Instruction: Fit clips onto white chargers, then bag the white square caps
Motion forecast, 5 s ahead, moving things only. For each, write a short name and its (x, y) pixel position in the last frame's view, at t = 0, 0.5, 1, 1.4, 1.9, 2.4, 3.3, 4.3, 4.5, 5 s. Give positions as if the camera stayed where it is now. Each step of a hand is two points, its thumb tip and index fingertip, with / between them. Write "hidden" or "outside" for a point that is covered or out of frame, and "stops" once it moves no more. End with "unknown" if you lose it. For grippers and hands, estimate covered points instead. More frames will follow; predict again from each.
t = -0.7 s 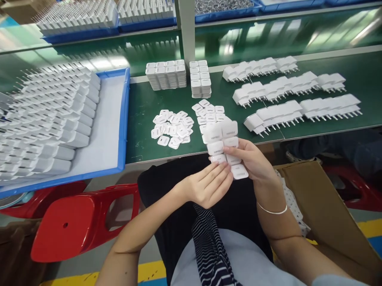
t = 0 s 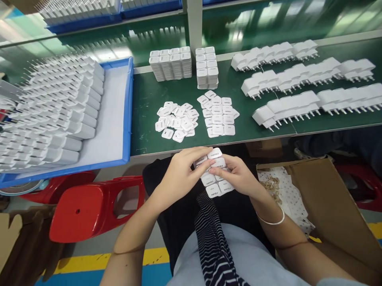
white square caps on clear film: (215, 173) (217, 182) (220, 184) (217, 181) (221, 181) (230, 179) (220, 172) (211, 186) (212, 182) (217, 184)
pair of white square caps: hidden hidden hidden hidden (204, 158) (207, 151) hidden hidden hidden hidden
left hand: (213, 162)/(216, 150) (215, 162)/(218, 170) (215, 164)/(219, 171) (212, 156)/(210, 168) (202, 151)/(204, 157) (204, 142)/(204, 149) (209, 153)/(214, 139) (203, 161)/(202, 178) (206, 170)/(212, 156) (206, 165)/(212, 171)
right hand: (209, 171)/(207, 168) (212, 177)/(211, 176) (214, 178)/(212, 179) (213, 178)/(211, 176) (216, 180)/(214, 177) (228, 177)/(223, 175) (217, 166)/(212, 165) (207, 189)/(206, 188) (208, 182)/(205, 178) (212, 183)/(210, 177)

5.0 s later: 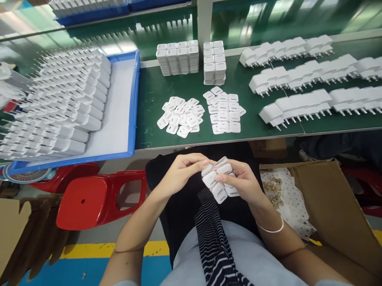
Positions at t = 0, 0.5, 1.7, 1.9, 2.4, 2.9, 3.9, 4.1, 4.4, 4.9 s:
white square caps on clear film: (220, 180) (220, 176) (216, 183) (211, 183) (213, 171) (212, 173) (215, 178) (214, 178) (216, 176) (222, 172)
pair of white square caps: hidden hidden hidden hidden hidden hidden hidden hidden (212, 164) (204, 145)
left hand: (210, 161)/(215, 167) (172, 144)/(176, 139) (175, 120)/(178, 124) (171, 110)/(173, 111) (203, 147)/(209, 141) (202, 159)/(206, 142) (215, 167)/(220, 173) (213, 162)/(211, 175) (211, 160)/(216, 161) (198, 137)/(197, 144)
right hand: (215, 179)/(213, 173) (217, 177)/(215, 174) (212, 184)/(209, 182) (208, 185)/(205, 180) (206, 170)/(204, 167) (205, 179)/(204, 172) (209, 178)/(211, 179) (209, 178)/(210, 179) (211, 180)/(212, 181) (222, 177)/(223, 177)

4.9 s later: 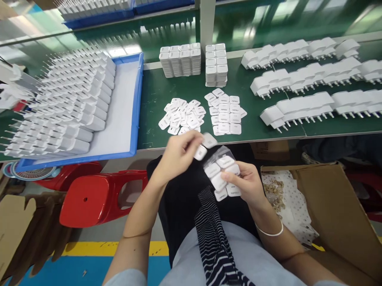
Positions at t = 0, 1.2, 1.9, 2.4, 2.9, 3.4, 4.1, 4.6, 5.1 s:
white square caps on clear film: (223, 173) (218, 174) (215, 196) (218, 179) (215, 188) (216, 175) (216, 187) (220, 199) (216, 194)
left hand: (199, 138)/(198, 145) (203, 163)/(208, 149) (205, 178)/(208, 193) (219, 183)/(223, 172) (215, 175)/(223, 176) (213, 181)/(219, 178) (213, 172)/(217, 160) (213, 175)/(221, 183) (210, 169)/(216, 170)
right hand: (222, 178)/(223, 178) (213, 177)/(212, 172) (210, 186)/(208, 184) (211, 174)/(210, 174) (208, 180)/(206, 182) (210, 175)/(208, 171) (206, 181)/(206, 183) (212, 198)/(213, 205) (210, 192)/(214, 201)

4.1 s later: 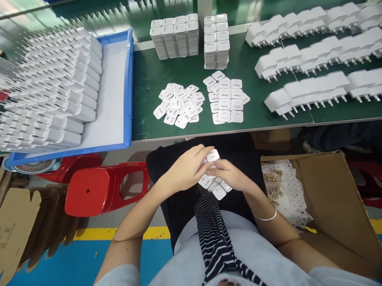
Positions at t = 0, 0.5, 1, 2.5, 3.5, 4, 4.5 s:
white square caps on clear film: (214, 178) (218, 190) (214, 186) (214, 185) (190, 165) (207, 158) (207, 168)
left hand: (211, 163)/(216, 151) (211, 167)/(220, 174) (208, 160)/(214, 161) (167, 95)/(166, 97) (181, 156)/(176, 146) (206, 163)/(198, 146) (197, 166)/(203, 152)
right hand: (204, 172)/(204, 174) (210, 189)/(211, 196) (208, 184)/(212, 192) (209, 174)/(204, 179) unknown

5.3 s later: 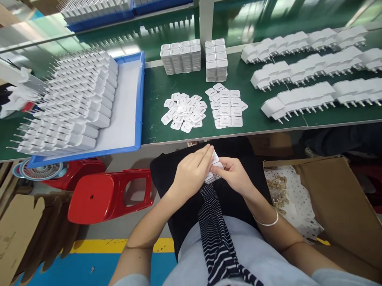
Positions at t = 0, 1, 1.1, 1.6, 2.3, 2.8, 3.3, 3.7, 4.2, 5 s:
white square caps on clear film: (213, 168) (214, 172) (214, 168) (208, 169) (214, 175) (214, 176) (215, 172) (209, 177) (213, 172) (204, 169)
left hand: (209, 162)/(216, 151) (188, 108)/(185, 101) (190, 114)/(189, 102) (192, 150)/(201, 146) (211, 172)/(216, 165) (205, 161)/(209, 165) (211, 161)/(211, 156) (202, 156)/(205, 159) (187, 106)/(185, 107) (199, 162)/(202, 153)
right hand: (208, 169)/(207, 170) (212, 170)/(210, 170) (212, 166)/(210, 165) (207, 175)/(204, 168) (211, 177)/(208, 173) (212, 176)/(209, 170) (209, 175)/(208, 174) (208, 180)/(205, 178) (212, 174)/(210, 170) (202, 178)/(202, 174)

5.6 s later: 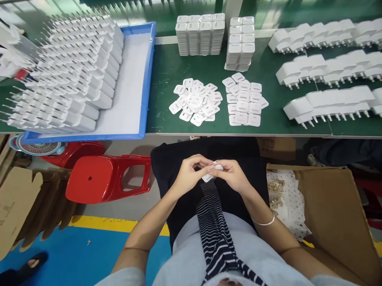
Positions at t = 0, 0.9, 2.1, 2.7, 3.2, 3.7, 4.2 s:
white square caps on clear film: (211, 171) (215, 169) (228, 147) (228, 151) (240, 150) (235, 144) (225, 149)
left hand: (215, 168)/(214, 166) (211, 166)/(213, 166) (226, 164)/(224, 152) (215, 150)/(219, 153) (195, 92)/(194, 87) (231, 160)/(228, 156) (226, 159)/(225, 163)
right hand: (208, 172)/(208, 173) (212, 171)/(210, 166) (227, 151)/(226, 149) (227, 159)/(228, 158) (244, 153)/(246, 151) (240, 150)/(236, 146) (231, 155)/(226, 154)

